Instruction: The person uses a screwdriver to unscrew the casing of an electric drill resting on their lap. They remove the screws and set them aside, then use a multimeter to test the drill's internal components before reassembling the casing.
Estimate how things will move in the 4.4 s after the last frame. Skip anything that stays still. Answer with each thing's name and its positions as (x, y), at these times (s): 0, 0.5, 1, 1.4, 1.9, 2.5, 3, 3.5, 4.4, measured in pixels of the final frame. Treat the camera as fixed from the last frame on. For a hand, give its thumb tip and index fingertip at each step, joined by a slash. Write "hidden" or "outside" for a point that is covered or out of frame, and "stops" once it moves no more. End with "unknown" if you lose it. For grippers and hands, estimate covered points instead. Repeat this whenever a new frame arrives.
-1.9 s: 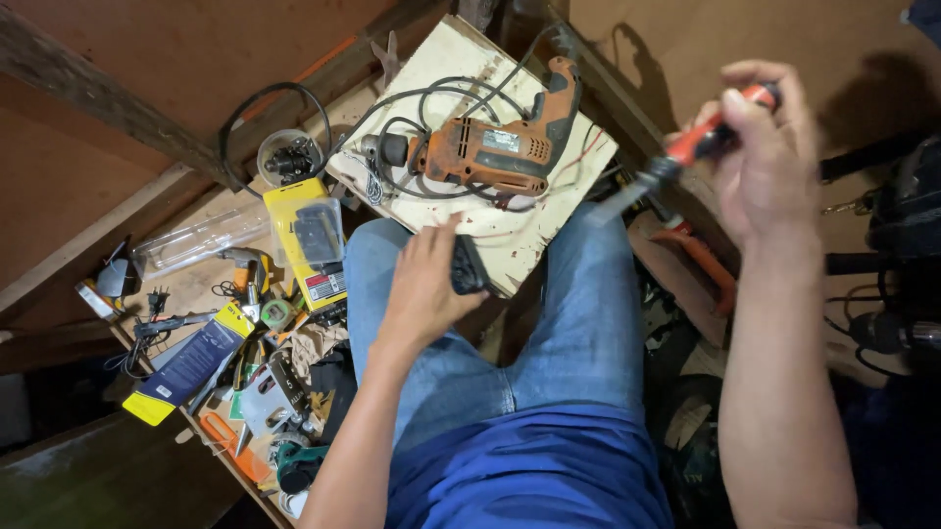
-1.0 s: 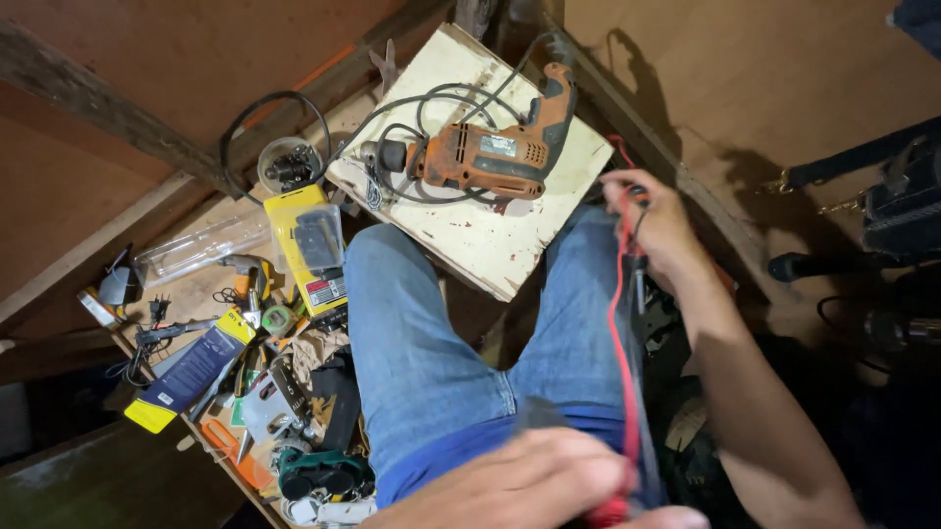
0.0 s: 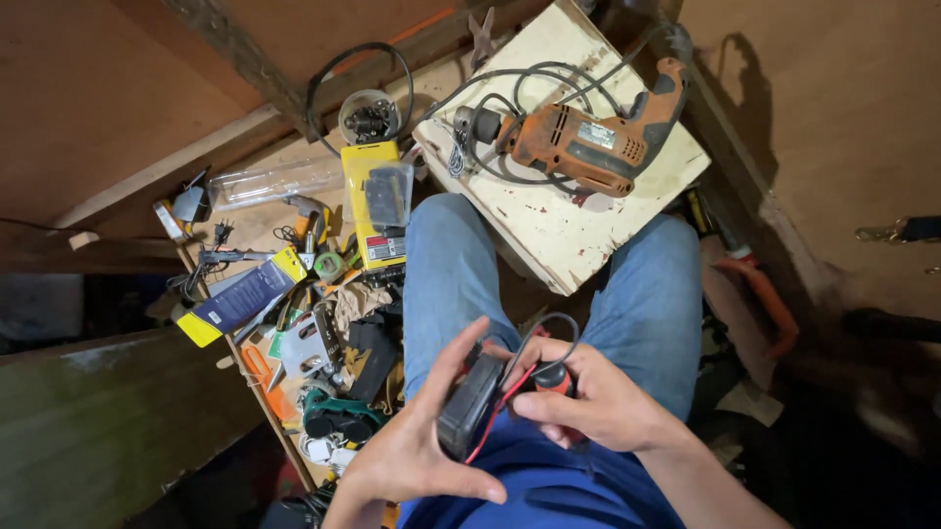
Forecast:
red and black screwdriver: (559, 391) (571, 374) (658, 384) (675, 392) (680, 380) (727, 170) (702, 169) (687, 175) (675, 185)
black multimeter with leads: (470, 406) (424, 393) (327, 305) (344, 302) (350, 314) (357, 324) stops
left hand: (498, 490)/(482, 318) (438, 443)/(433, 307) (350, 316)/(298, 272) (359, 312)/(321, 276) (349, 314)/(330, 295) (571, 205)/(586, 187) (615, 199)/(631, 176) (616, 194)/(630, 180) (632, 190)/(629, 186)
right hand: (517, 401)/(517, 392) (525, 372)/(504, 336) (628, 333)/(607, 313) (649, 338)/(632, 322) (662, 321)/(648, 307) (731, 165)/(768, 130) (697, 165)/(732, 137) (663, 175)/(707, 157) (655, 199)/(678, 149)

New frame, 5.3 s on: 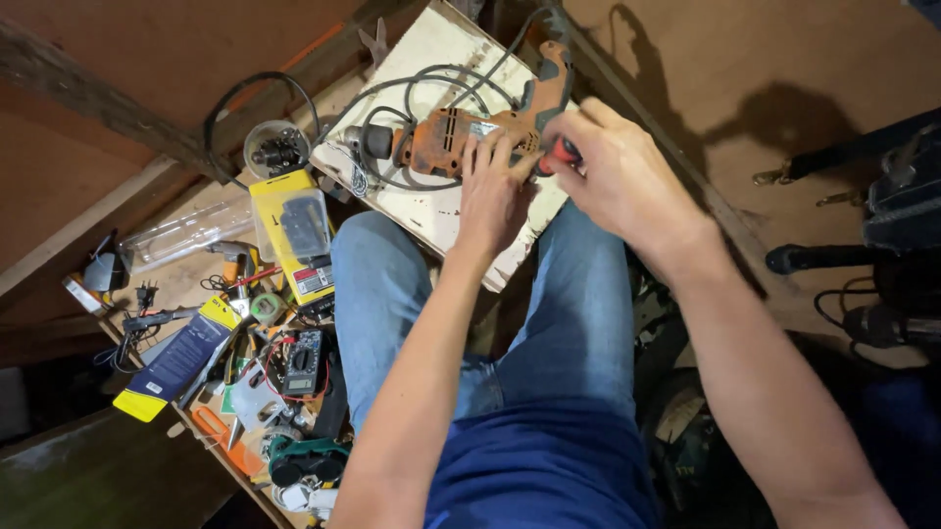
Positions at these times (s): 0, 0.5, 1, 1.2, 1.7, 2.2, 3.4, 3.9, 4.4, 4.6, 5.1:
red and black screwdriver: (556, 157) (557, 154) (554, 162) (559, 160) (563, 159) (561, 168) (562, 174) (559, 174) (556, 178) (562, 171) (575, 169)
left hand: (537, 183)/(543, 154) (530, 182)/(539, 151) (539, 181)/(537, 160) (519, 184)/(543, 166) (538, 188)/(546, 147) (550, 184)/(530, 168) (528, 190)/(540, 154) (537, 176)/(529, 166) (542, 178)/(537, 173) stops
right hand: (564, 152)/(556, 143) (570, 153)/(575, 156) (552, 139)/(583, 146) (602, 166)/(554, 160) (582, 163)/(559, 142) (555, 157)/(582, 150) (556, 159)/(579, 138) (555, 136)/(581, 141) (558, 160)/(581, 150) (567, 180)/(568, 157) (560, 171)/(572, 133)

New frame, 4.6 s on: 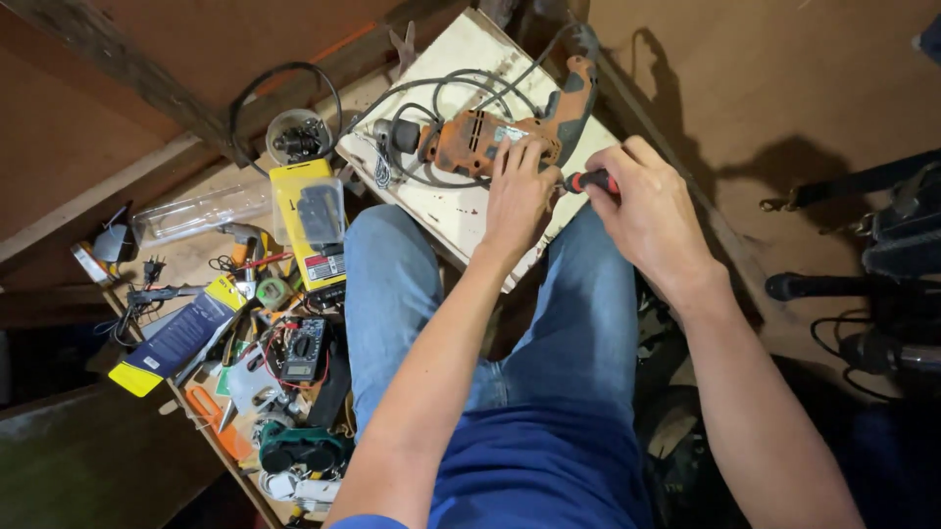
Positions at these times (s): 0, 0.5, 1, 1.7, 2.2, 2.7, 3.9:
red and black screwdriver: (587, 181) (599, 180) (588, 173) (586, 180) (632, 178) (622, 237) (626, 267)
orange corded electric drill: (500, 143) (500, 143) (500, 143) (500, 143) (500, 143) (501, 160) (502, 168)
left hand: (562, 190)/(556, 180) (565, 200)/(560, 184) (556, 196)/(555, 178) (549, 194)/(555, 181) (551, 199)/(557, 144) (526, 217)/(538, 151) (449, 209)/(435, 193)
right hand: (591, 189)/(594, 168) (584, 181)/(600, 146) (588, 177)/(599, 161) (588, 190)/(595, 159) (636, 189)/(650, 162) (639, 256)/(643, 257) (580, 281)/(586, 257)

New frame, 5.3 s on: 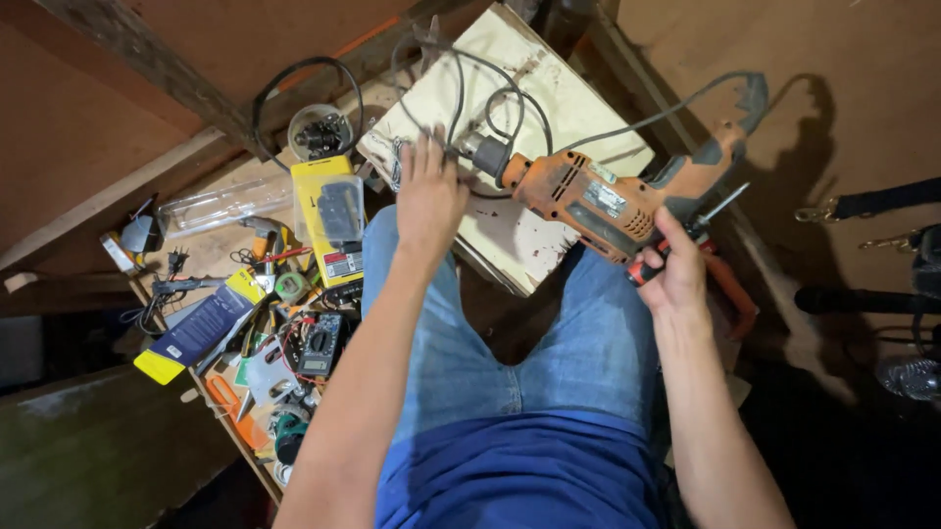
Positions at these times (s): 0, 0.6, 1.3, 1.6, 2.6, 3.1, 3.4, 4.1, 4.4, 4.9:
red and black screwdriver: (679, 240) (623, 238) (614, 237) (615, 239) (594, 222) (632, 198) (637, 196) (598, 204) (620, 245) (665, 211)
orange corded electric drill: (606, 203) (559, 184) (556, 184) (558, 184) (518, 173) (521, 163) (525, 160) (524, 169) (522, 178) (520, 170)
left hand: (462, 183)/(454, 157) (412, 182)/(390, 154) (300, 159)/(293, 143) (306, 158)/(298, 140) (436, 103)/(440, 93) (435, 98)/(428, 98) (452, 108)/(447, 100) (529, 197)/(532, 153) (518, 210)/(526, 164) (551, 200)/(584, 197)
right hand: (655, 207)/(662, 223) (605, 197)/(607, 219) (602, 201)/(603, 225) (602, 201)/(605, 226) (560, 207)/(570, 210) (604, 175)/(615, 190) (603, 200)/(607, 199) (577, 210)/(595, 200) (610, 269)/(619, 217) (654, 219)/(675, 185)

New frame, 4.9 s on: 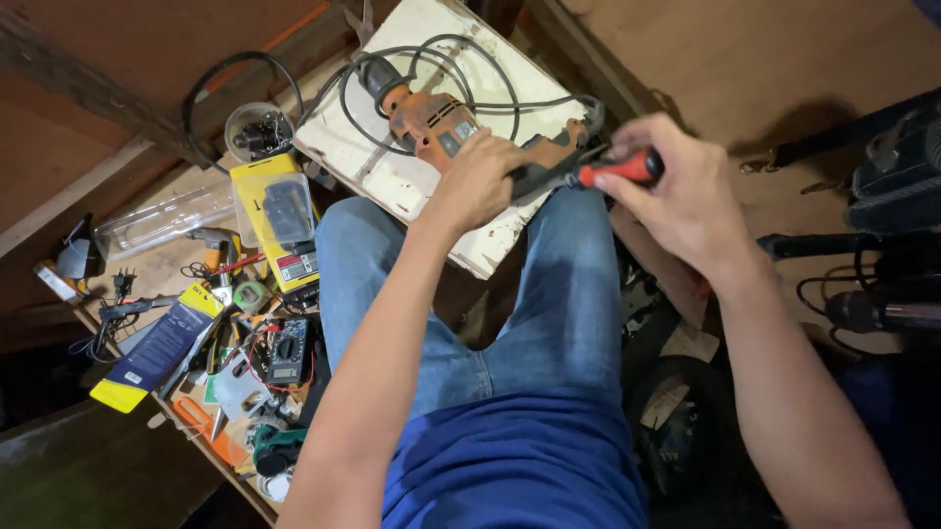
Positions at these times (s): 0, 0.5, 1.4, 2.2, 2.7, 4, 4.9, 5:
red and black screwdriver: (606, 173) (570, 122) (560, 134) (554, 149) (562, 129) (593, 238) (648, 140) (653, 153)
left hand: (500, 176)/(533, 169) (529, 165)/(545, 163) (525, 169)/(537, 175) (531, 174)/(524, 185) (525, 180)/(511, 178) (277, 223)/(276, 216) (531, 215)/(529, 160) (527, 220)/(527, 162)
right hand: (596, 183)/(613, 146) (552, 132)/(574, 95) (551, 120)/(567, 96) (550, 163)/(536, 137) (578, 128)/(557, 110) (622, 250)/(609, 233) (645, 134)/(669, 112) (650, 146)/(672, 126)

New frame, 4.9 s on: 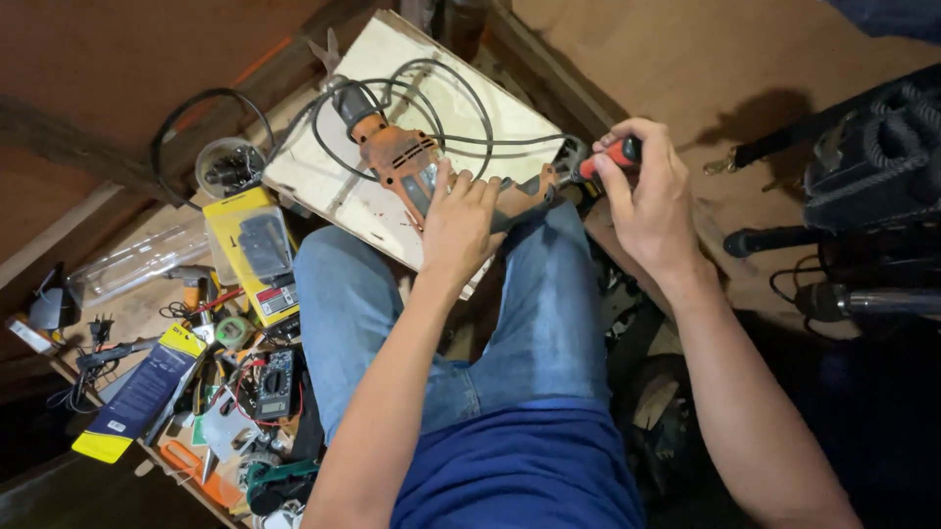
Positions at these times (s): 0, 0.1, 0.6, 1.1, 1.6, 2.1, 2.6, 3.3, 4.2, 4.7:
red and black screwdriver: (603, 160) (609, 172) (598, 182) (600, 159) (595, 178) (612, 166) (593, 167) (574, 151) (578, 172) (578, 159)
left hand: (504, 234)/(497, 182) (501, 240)/(495, 184) (510, 231)/(496, 177) (513, 221)/(494, 172) (517, 218)/(493, 177) (520, 212)/(525, 167) (525, 203)/(531, 198) (513, 202)/(532, 195) (523, 207)/(529, 202) (525, 209)/(529, 202)
right hand: (600, 155)/(620, 132) (605, 166)/(624, 145) (598, 176)/(615, 159) (604, 154)/(622, 138) (594, 166)/(618, 168) (615, 165)/(619, 153) (594, 170)/(595, 153) (568, 156)/(602, 151) (584, 184)/(601, 188) (586, 163)/(592, 157)

